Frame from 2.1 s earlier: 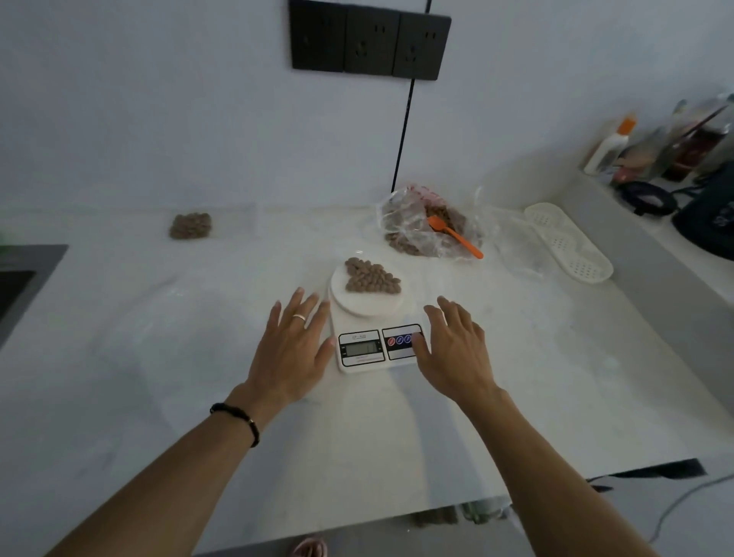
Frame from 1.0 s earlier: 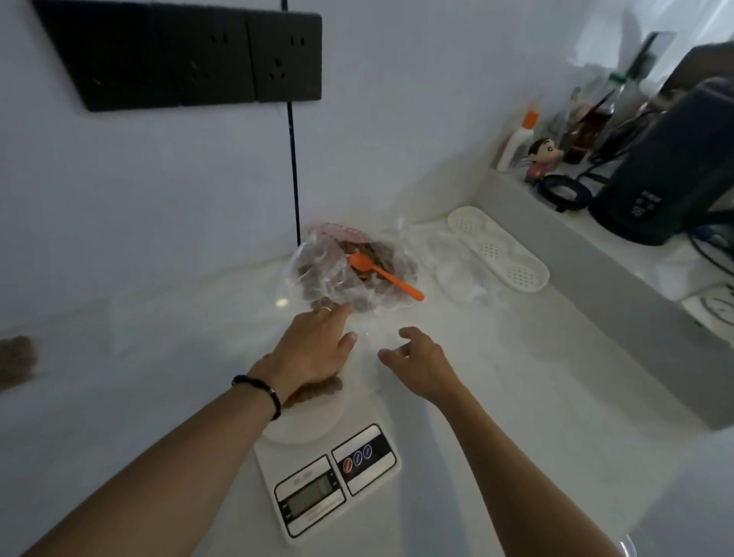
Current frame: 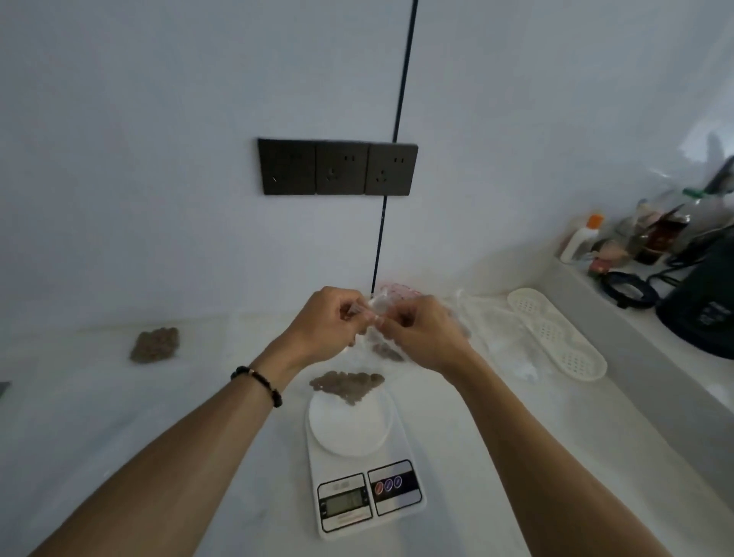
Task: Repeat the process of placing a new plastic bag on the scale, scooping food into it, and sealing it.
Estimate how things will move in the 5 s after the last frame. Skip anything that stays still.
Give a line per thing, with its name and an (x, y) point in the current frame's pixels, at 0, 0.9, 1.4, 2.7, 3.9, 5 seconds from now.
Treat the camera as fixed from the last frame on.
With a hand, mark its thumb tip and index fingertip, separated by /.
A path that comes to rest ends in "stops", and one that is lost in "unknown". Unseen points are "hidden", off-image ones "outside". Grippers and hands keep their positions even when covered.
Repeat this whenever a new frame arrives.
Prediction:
small clear zip bag of kibble: (352, 362) (352, 368) (368, 364) (200, 329) (213, 334) (213, 334)
left hand: (370, 314)/(372, 324) (343, 318)/(346, 329) (358, 315)/(360, 320) (130, 329)/(130, 341) (267, 328)/(263, 300) (503, 359)/(494, 340)
right hand: (378, 318)/(393, 340) (365, 314)/(363, 328) (374, 308)/(373, 319) (241, 312)/(239, 314) (293, 313)/(305, 281) (522, 371)/(524, 360)

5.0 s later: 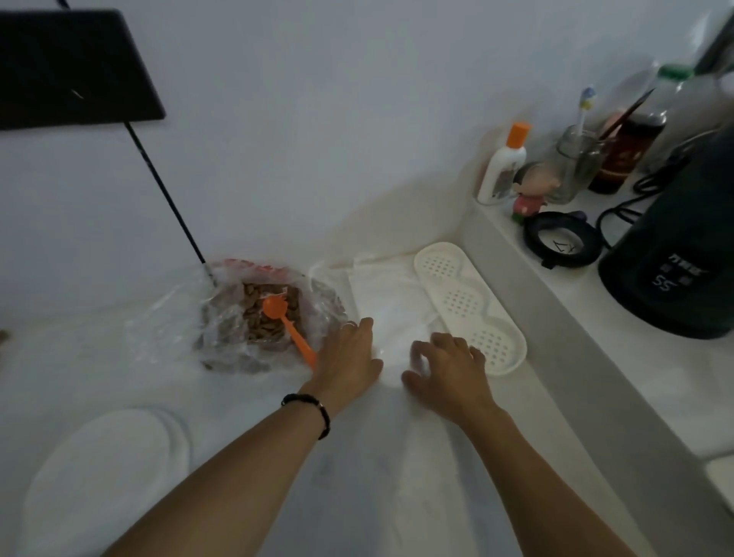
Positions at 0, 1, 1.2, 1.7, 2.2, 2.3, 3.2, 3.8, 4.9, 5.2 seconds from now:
small clear zip bag: (392, 310) (198, 388) (119, 434) (139, 456) (89, 492) (89, 492) (89, 492) (89, 492) (89, 492) (129, 463)
left hand: (378, 355)/(370, 327) (98, 383)/(91, 355) (13, 431)/(10, 396) (38, 454)/(38, 428) outside outside outside outside (161, 457)/(155, 380) (155, 405)/(167, 358)
right hand: (403, 371)/(413, 351) (257, 374)/(266, 377) (184, 409)/(180, 419) (194, 411)/(228, 388) (153, 490)/(176, 446) (151, 543)/(154, 494) outside outside (210, 426)/(241, 398) (192, 418)/(186, 411)

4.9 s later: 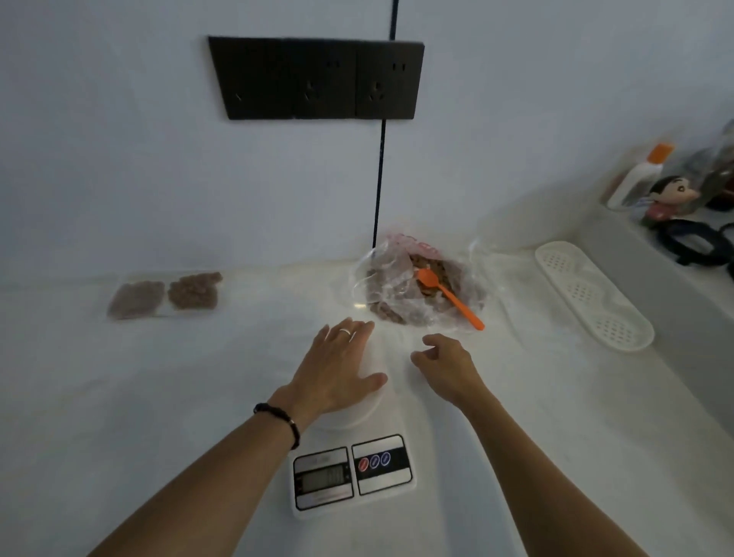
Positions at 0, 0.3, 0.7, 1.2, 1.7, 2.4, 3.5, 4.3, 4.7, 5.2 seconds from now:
small clear zip bag: (373, 379) (378, 366) (373, 344) (380, 351) (376, 348) (380, 353) (404, 304) (384, 296) (390, 296) (400, 294)
orange plastic spoon: (448, 296) (448, 296) (448, 296) (448, 296) (448, 296) (448, 296) (452, 274) (437, 274) (444, 284) (463, 271)
left hand: (385, 370)/(371, 315) (380, 331)/(380, 299) (381, 299)/(391, 295) (388, 287)/(398, 285) (400, 300)/(404, 302) (410, 364)/(392, 280) (431, 338)/(425, 291) (410, 331)/(391, 277) (417, 324)/(400, 269) (422, 314)/(398, 266)
right hand: (414, 355)/(423, 340) (406, 344)/(401, 339) (403, 323)/(406, 322) (416, 315)/(418, 314) (425, 297)/(407, 293) (384, 328)/(387, 331) (465, 282)/(465, 285) (452, 275)/(432, 273) (461, 297)/(448, 292) (485, 288)/(470, 280)

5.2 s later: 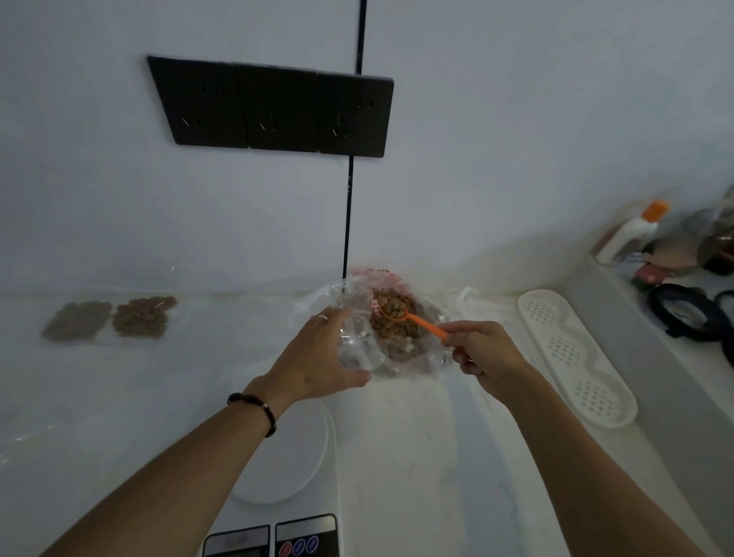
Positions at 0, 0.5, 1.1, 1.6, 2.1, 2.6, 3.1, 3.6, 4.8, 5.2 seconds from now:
small clear zip bag: (350, 350) (342, 353) (332, 362) (334, 358) (337, 359) (347, 353) stops
orange plastic spoon: (428, 325) (399, 343) (390, 327) (425, 322) (408, 344) (431, 328) (398, 335) (409, 304) (418, 334) (414, 337)
left hand: (374, 373)/(357, 314) (383, 362)/(360, 295) (378, 356)/(350, 297) (369, 373)/(349, 315) (369, 375)/(347, 322) (380, 364)/(355, 310) (385, 359)/(357, 309) (383, 353)/(353, 312) (376, 366)/(348, 310) (371, 365)/(344, 310)
right hand: (450, 346)/(435, 336) (423, 345)/(406, 347) (424, 318)/(399, 318) (448, 325)/(431, 324) (430, 355)/(413, 348) (457, 346)/(444, 336) (423, 331)/(405, 334) (444, 304)/(424, 300) (437, 335)/(418, 334) (436, 353)/(424, 345)

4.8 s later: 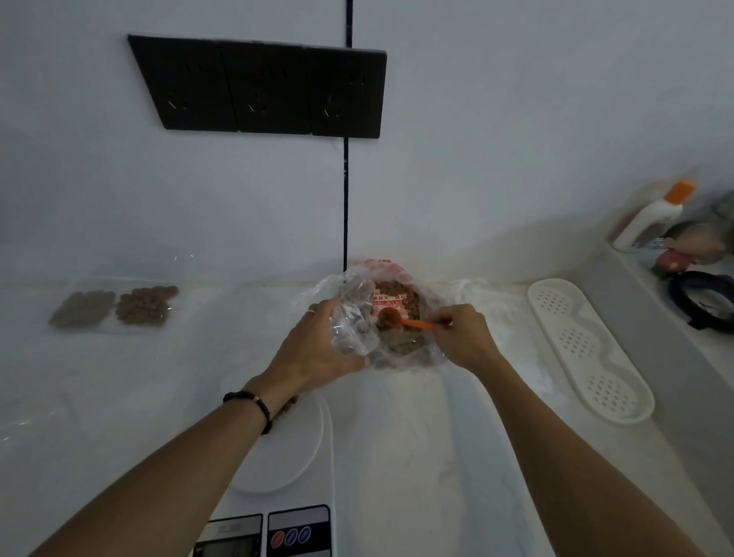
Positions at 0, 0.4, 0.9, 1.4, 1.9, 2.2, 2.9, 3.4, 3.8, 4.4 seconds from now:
small clear zip bag: (341, 342) (339, 340) (340, 339) (340, 334) (348, 340) (347, 342) (348, 340) (343, 336) (339, 338) (294, 380)
orange plastic spoon: (419, 324) (415, 327) (413, 305) (409, 290) (434, 320) (420, 343) (428, 315) (403, 297) (426, 320) (399, 343)
left hand: (373, 356)/(346, 299) (368, 355)/(341, 298) (383, 338)/(351, 294) (383, 336)/(352, 293) (385, 352)/(356, 298) (383, 354)/(356, 299) (383, 350)/(354, 297) (394, 328)/(355, 282) (387, 330)/(348, 275) (341, 374)/(331, 288)
right hand: (439, 325)/(420, 324) (438, 343)/(425, 335) (446, 314)/(428, 307) (451, 285)/(429, 284) (464, 319)/(443, 322) (447, 350)/(429, 347) (461, 332)/(446, 321) (441, 296)/(419, 294) (451, 323)/(435, 318) (350, 343)/(350, 321)

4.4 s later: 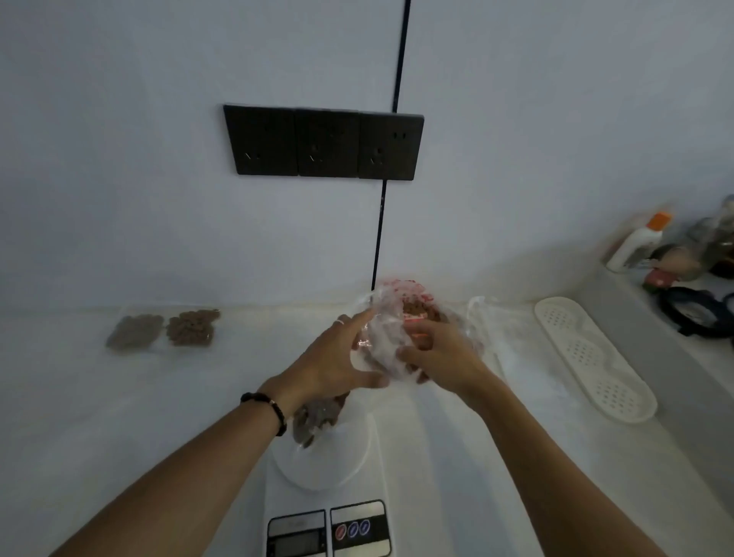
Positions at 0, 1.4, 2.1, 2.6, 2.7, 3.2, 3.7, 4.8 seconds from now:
small clear zip bag: (344, 388) (325, 423) (325, 423) (325, 423) (325, 423) (318, 418) (313, 417) (305, 407)
left hand: (393, 378)/(376, 305) (252, 538)/(263, 451) (294, 508)/(302, 433) (368, 420)/(370, 370) (367, 418)/(369, 366) (354, 349)/(353, 346) (320, 351)/(319, 358) (307, 341)/(312, 348)
right hand: (398, 352)/(395, 333) (390, 519)/(413, 479) (393, 499)/(414, 459) (389, 424)/(421, 399) (392, 427)/(409, 404) (378, 376)/(373, 384) (342, 357)/(343, 388) (336, 341)/(332, 358)

